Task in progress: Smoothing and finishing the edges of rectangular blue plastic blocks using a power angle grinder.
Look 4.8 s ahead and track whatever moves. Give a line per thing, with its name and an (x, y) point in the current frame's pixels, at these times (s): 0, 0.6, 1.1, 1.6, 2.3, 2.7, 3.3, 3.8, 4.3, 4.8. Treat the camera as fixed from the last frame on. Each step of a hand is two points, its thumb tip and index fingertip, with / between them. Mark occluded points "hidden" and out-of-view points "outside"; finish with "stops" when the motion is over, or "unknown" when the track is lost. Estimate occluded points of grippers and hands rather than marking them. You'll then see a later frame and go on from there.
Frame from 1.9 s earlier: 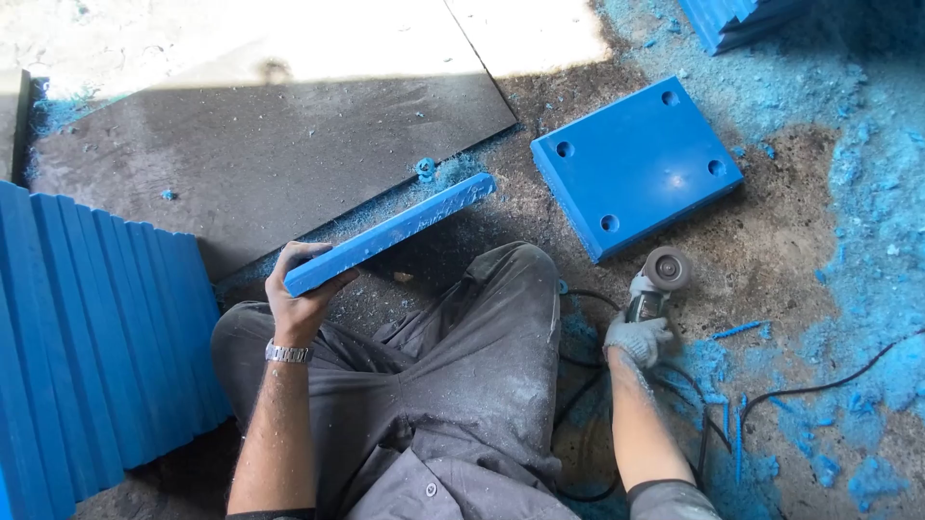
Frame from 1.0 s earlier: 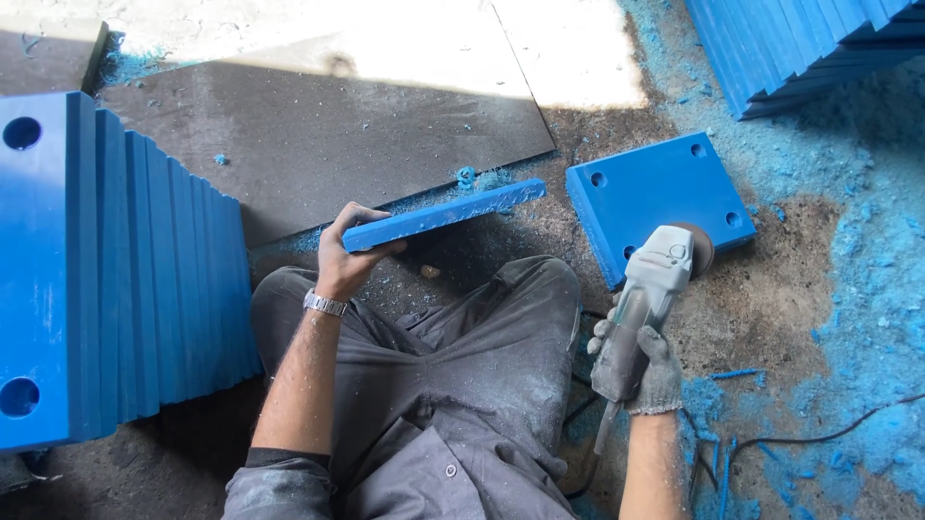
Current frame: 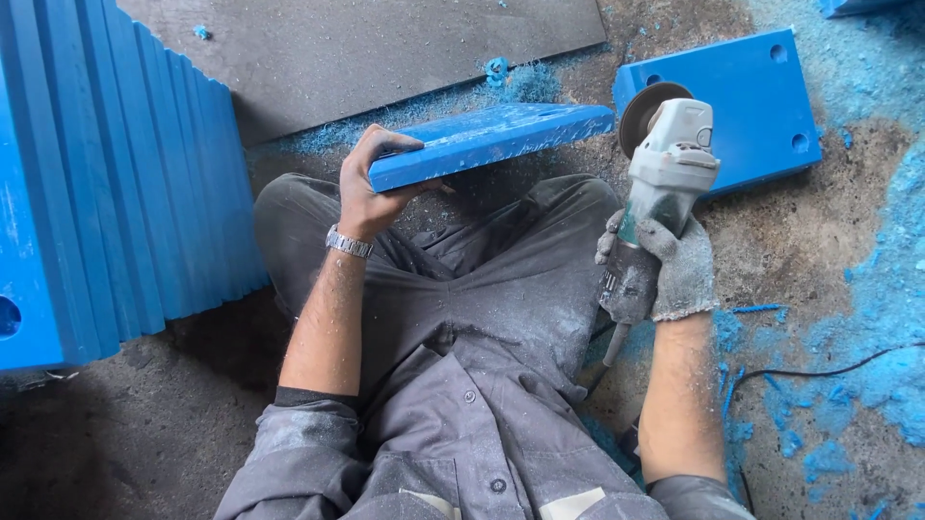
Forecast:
white and green angle grinder: (659, 205) (647, 200) (558, 208) (549, 212) (533, 222) (687, 193) (530, 224) (562, 228) (492, 243) (461, 263)
right hand: (642, 225)/(641, 188) (622, 222)/(622, 188) (534, 255)/(547, 219) (539, 249)/(553, 213) (526, 264)/(541, 224) (647, 222)/(650, 195) (510, 257)/(521, 214) (523, 263)/(536, 216) (466, 292)/(480, 246) (465, 301)/(469, 246)

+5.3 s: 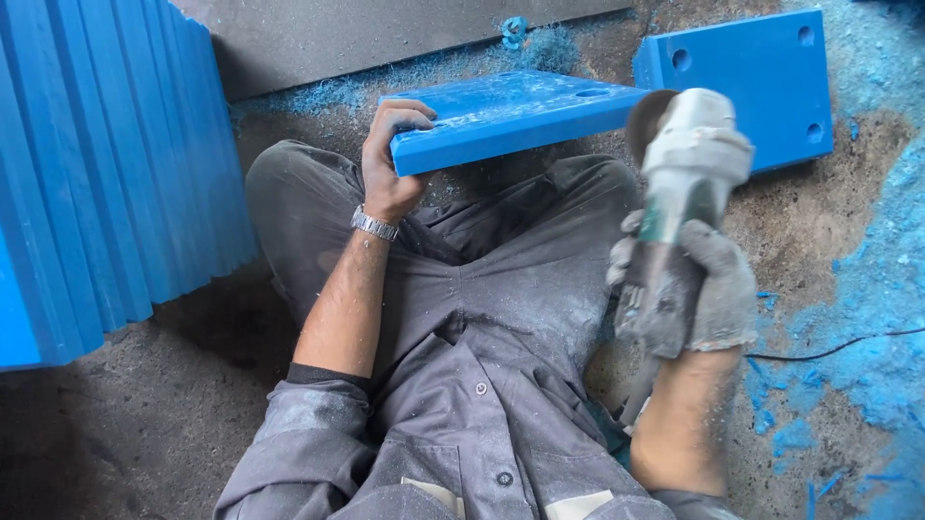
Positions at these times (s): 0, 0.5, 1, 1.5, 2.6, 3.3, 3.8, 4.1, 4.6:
white and green angle grinder: (679, 209) (731, 250) (717, 253) (698, 225) (666, 164) (661, 160) (561, 161) (714, 165) (549, 168)
blue plastic block with four holes: (520, 120) (531, 77) (475, 81) (514, 97) (512, 101) (510, 102) (509, 103) (509, 101) (508, 92)
left hand: (443, 151)/(427, 127) (459, 115)/(436, 83) (590, 67)/(590, 37) (531, 101)/(539, 74) (412, 118)/(378, 93) (411, 120)/(377, 94) (407, 122)/(374, 96) (411, 122)/(376, 91) (403, 117)/(369, 91)
right hand: (673, 239)/(641, 205) (748, 260)/(719, 233) (720, 277)/(706, 229) (692, 226)/(685, 202) (649, 166)/(651, 149) (640, 161)/(648, 143) (544, 183)/(545, 165) (706, 158)/(695, 156) (540, 174)/(542, 151)

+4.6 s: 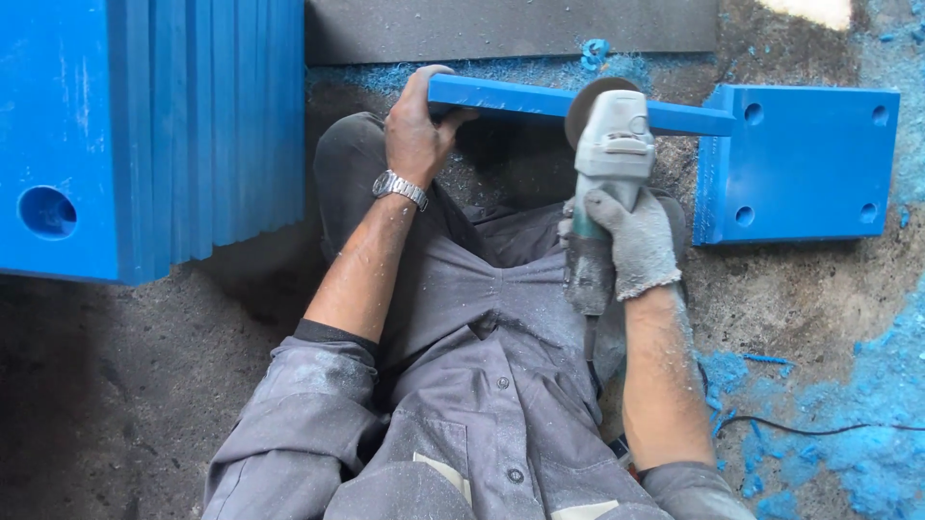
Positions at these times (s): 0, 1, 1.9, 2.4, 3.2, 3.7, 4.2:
white and green angle grinder: (607, 188) (492, 158) (543, 192) (641, 204) (750, 300) (763, 297) (747, 238)
blue plastic block with four holes: (581, 105) (586, 108) (590, 109) (590, 107) (596, 69) (592, 90) (600, 115)
left hand: (471, 108)/(446, 74) (464, 105)/(445, 65) (476, 109)/(449, 71) (478, 110)/(455, 76) (653, 75)/(680, 18) (662, 98)/(691, 71) (516, 117)/(488, 71)
right hand: (599, 192)/(602, 170) (481, 168)/(491, 151) (542, 195)/(545, 173) (638, 195)/(620, 186) (773, 297)/(750, 282) (767, 307)/(762, 263) (746, 251)/(726, 210)

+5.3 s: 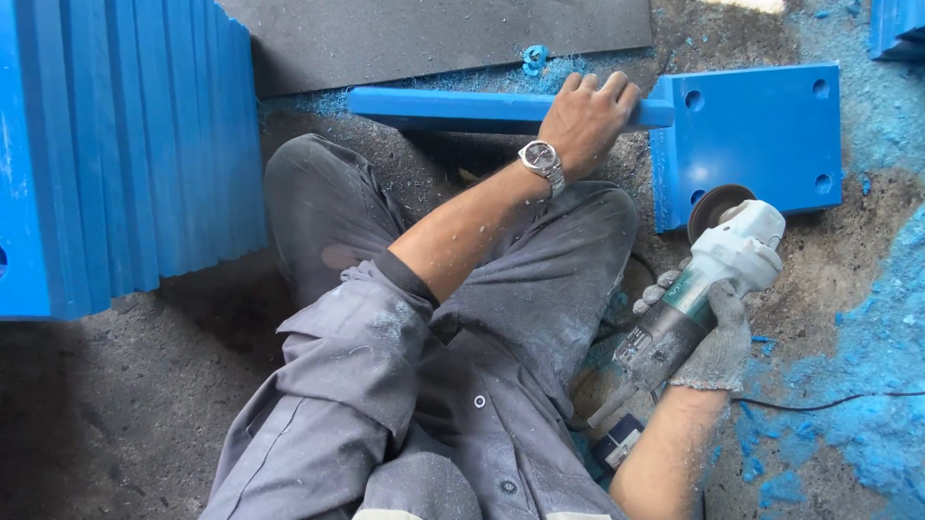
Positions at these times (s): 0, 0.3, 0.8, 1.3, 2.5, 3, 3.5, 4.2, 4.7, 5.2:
white and green angle grinder: (701, 286) (696, 284) (564, 265) (413, 257) (732, 308) (742, 326) (747, 332) (783, 332) (682, 334) (682, 334)
blue plastic block with four holes: (509, 111) (522, 112) (513, 128) (546, 147) (542, 136) (527, 116) (521, 117) (560, 145) (529, 177) (110, 201)
left hand: (614, 118)/(623, 94) (571, 120)/(582, 91) (415, 126)/(384, 93) (435, 169)/(407, 139) (412, 158)/(399, 117) (365, 108)/(384, 83) (361, 116)/(378, 87) (419, 126)/(408, 131) (433, 228)/(392, 190) (126, 450)/outside
right hand: (697, 272)/(686, 244) (688, 281)/(682, 255) (599, 260)/(594, 222) (462, 256)/(469, 229) (755, 306)/(749, 276) (665, 303)/(711, 311) (666, 319)/(727, 325) (684, 275)/(705, 276) (654, 199)/(653, 191) (409, 161)/(402, 93)

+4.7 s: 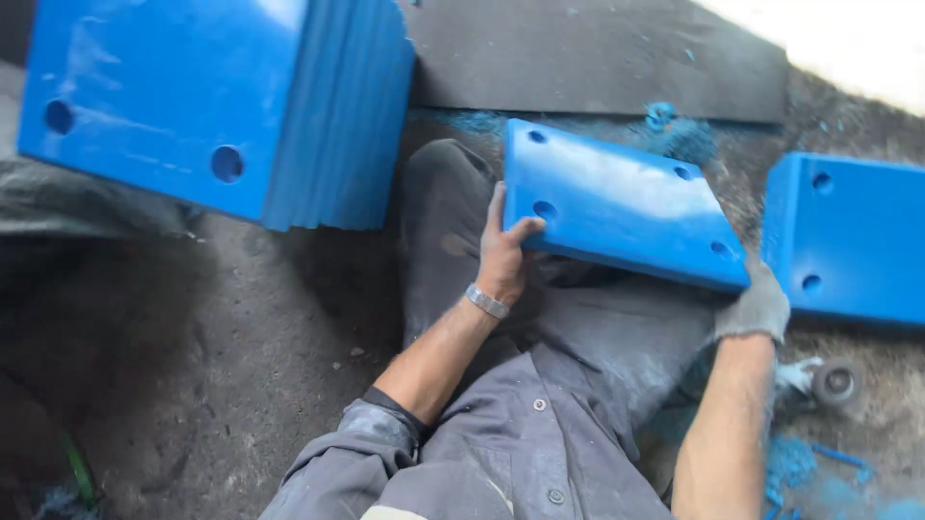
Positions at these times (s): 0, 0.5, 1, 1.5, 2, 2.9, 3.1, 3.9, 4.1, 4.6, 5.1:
white and green angle grinder: (792, 381) (792, 381) (792, 381) (792, 381) (792, 381) (792, 381) (792, 381) (792, 381) (792, 381) (792, 381) (725, 352)
blue plastic block with four holes: (622, 202) (304, 116) (67, 49) outside hidden hidden hidden hidden hidden hidden hidden
blue plastic block with four holes: (867, 238) (867, 238) (867, 238) (867, 238) (867, 238) (811, 226) (768, 231) (545, 168) (523, 155) (538, 125) (526, 116)
left hand: (527, 222)/(493, 185) (250, 320)/(168, 238) (138, 223)/(53, 232) (175, 142)/(81, 165) (466, 194)/(450, 166) (527, 232)/(525, 225) (600, 208)/(601, 201) (484, 162)/(463, 129) (451, 147)/(430, 132) (483, 131)/(443, 77) (472, 119)/(441, 86)
right hand: (742, 253)/(740, 247) (546, 137)/(550, 84) outside (366, 48)/(373, 17) (682, 239)/(700, 245) (711, 278)/(759, 278) (707, 312)/(734, 305) (618, 259)/(623, 227) (609, 204)/(604, 179) (615, 162)/(647, 118) (681, 352)/(707, 376)

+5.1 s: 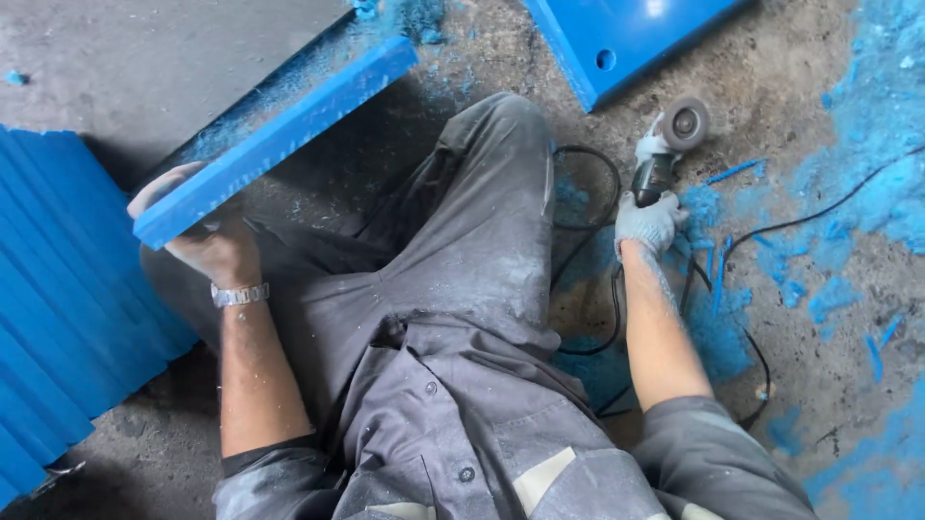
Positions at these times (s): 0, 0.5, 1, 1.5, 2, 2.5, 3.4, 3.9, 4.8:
white and green angle grinder: (655, 169) (663, 175) (617, 142) (487, 159) (460, 165) (450, 169) (441, 190) (428, 192) (461, 182)
blue plastic block with four holes: (277, 142) (297, 150) (303, 156) stops
left hand: (243, 181)/(183, 179) (243, 188)/(182, 184) (275, 201)/(210, 191) (278, 199)/(211, 191) (281, 202)/(215, 194) stops
right hand: (627, 190)/(663, 192) (624, 186)/(669, 189) (627, 163)/(609, 150) (553, 175)/(505, 140) (486, 194)/(481, 145) (475, 201)/(474, 150) (455, 224)/(460, 174) (454, 223)/(456, 170) (495, 200)/(487, 156)

